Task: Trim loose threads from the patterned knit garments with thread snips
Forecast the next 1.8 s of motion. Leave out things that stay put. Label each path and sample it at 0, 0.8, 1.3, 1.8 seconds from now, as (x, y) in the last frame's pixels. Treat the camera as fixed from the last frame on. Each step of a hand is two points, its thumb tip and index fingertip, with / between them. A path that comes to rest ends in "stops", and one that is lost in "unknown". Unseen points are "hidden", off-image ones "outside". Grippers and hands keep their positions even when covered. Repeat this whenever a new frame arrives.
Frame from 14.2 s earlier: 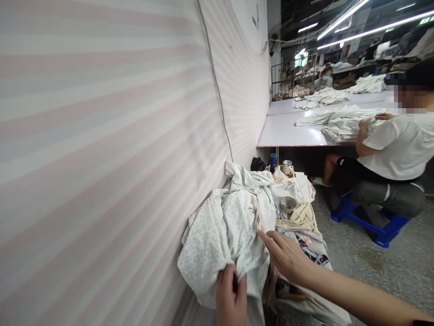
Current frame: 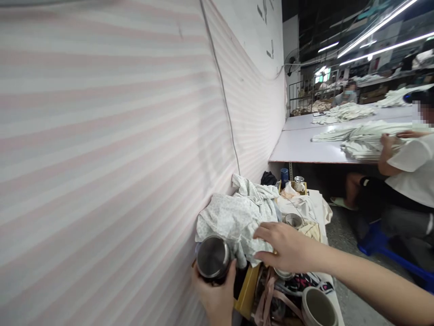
dark flask with steel cap: (214, 260) (208, 253) stops
round mug lid: (285, 272) (305, 282) (318, 309) (275, 280)
white mug: (319, 310) (319, 310) (297, 307) (272, 303)
right hand: (254, 263)/(251, 246) (314, 299)/(304, 276) outside/(298, 282) (285, 300)/(250, 261)

